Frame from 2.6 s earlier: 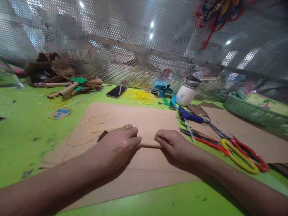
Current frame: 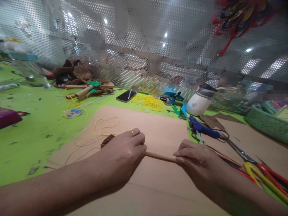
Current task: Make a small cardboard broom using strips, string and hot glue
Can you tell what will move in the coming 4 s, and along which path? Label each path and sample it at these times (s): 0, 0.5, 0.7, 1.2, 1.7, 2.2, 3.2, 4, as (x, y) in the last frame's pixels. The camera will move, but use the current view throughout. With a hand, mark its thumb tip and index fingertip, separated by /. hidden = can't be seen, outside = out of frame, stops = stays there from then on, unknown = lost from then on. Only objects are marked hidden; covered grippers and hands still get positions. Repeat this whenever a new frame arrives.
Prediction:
rolled cardboard broom with yellow string: (147, 154) (148, 153) (149, 153) (148, 150) (150, 147) (148, 146) (148, 143) (149, 141)
left hand: (145, 154)/(141, 160) (144, 152)/(139, 157) (143, 151)/(141, 156) (146, 148)/(142, 154) (149, 144)/(145, 152) (144, 145)/(140, 151) (146, 140)/(142, 143) (145, 138)/(141, 143)
right hand: (178, 156)/(179, 169) (181, 162)/(177, 164) (182, 157)/(179, 161) (181, 154)/(179, 161) (183, 150)/(182, 156) (181, 150)/(181, 160) (178, 149)/(177, 156) (178, 144)/(175, 148)

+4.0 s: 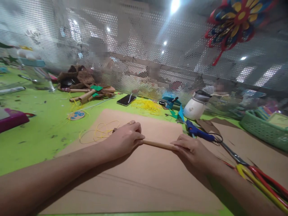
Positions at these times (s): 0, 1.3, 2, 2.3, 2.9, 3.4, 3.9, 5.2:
rolled cardboard broom with yellow string: (147, 142) (146, 141) (145, 140) (150, 142) (153, 159) (149, 169) (147, 166) (148, 165)
left hand: (144, 139)/(140, 145) (143, 140)/(139, 144) (141, 138)/(145, 135) (145, 145)/(146, 151) (149, 161)/(148, 166) (142, 172)/(144, 178) (137, 167)/(148, 168) (139, 172)/(150, 171)
right hand: (175, 146)/(171, 150) (170, 149)/(172, 153) (165, 147)/(166, 151) (166, 147)/(167, 151) (166, 167)/(167, 173) (166, 180)/(161, 184) (167, 184)/(167, 186) unknown

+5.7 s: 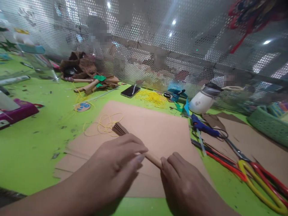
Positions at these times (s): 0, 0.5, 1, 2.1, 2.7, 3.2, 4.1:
rolled cardboard broom with yellow string: (147, 155) (145, 148) (154, 123) (148, 120) (150, 124) (150, 124) (152, 125)
left hand: (146, 160)/(151, 163) (158, 159)/(164, 162) (168, 135)/(173, 139) (156, 124)/(154, 131) (155, 122)/(155, 130) (155, 124)/(154, 125) (158, 129)/(156, 130)
right hand: (167, 171)/(162, 176) (166, 168)/(163, 174) (178, 162)/(170, 145) (161, 152)/(154, 142) (153, 154)/(152, 160) stops

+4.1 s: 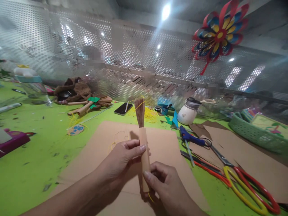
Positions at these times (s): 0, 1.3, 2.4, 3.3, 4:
rolled cardboard broom with yellow string: (144, 144) (137, 141) (144, 150) (144, 152) (145, 152)
blue hot glue gun: (190, 137) (185, 135) (183, 143) (182, 148) (183, 145)
left hand: (148, 147)/(147, 148) (143, 140)/(141, 141) (149, 150)/(149, 152) (151, 153)/(148, 156) (151, 154)/(148, 158)
right hand: (144, 171)/(145, 180) (192, 140)/(187, 135) (185, 153)/(178, 156) (184, 156)/(183, 163) (185, 157)/(183, 160)

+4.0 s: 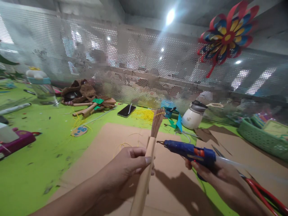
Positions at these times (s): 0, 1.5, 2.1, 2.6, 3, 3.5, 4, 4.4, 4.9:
blue hot glue gun: (190, 152) (190, 152) (192, 155) (189, 156) (191, 154) (190, 164) (190, 166) (187, 163) (187, 169)
left hand: (155, 161)/(152, 164) (155, 162)/(153, 167) (154, 161)/(153, 164) (153, 160)/(152, 162) (153, 158)/(153, 160) (152, 157)/(153, 159) (154, 158)/(156, 158) (154, 159)/(154, 160) (153, 159)/(146, 161)
right hand: (192, 165)/(190, 168) (192, 161)/(187, 166) (192, 164)/(187, 169) (190, 167)/(186, 170) (192, 165)/(190, 171) (192, 174)/(188, 172) (193, 178)/(185, 172) (191, 175)/(185, 174) (191, 181)/(183, 174)

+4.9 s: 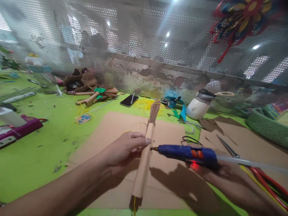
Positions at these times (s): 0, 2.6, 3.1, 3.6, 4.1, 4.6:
rolled cardboard broom with yellow string: (147, 145) (144, 138) (144, 138) (144, 139) (147, 141) (147, 143)
blue hot glue gun: (189, 155) hidden (193, 173) (193, 166) (192, 161) (189, 163)
left hand: (154, 144)/(147, 146) (147, 136)/(150, 136) (146, 135)/(149, 134) (147, 136)/(149, 136) (149, 138)/(151, 141) (151, 141)/(153, 142)

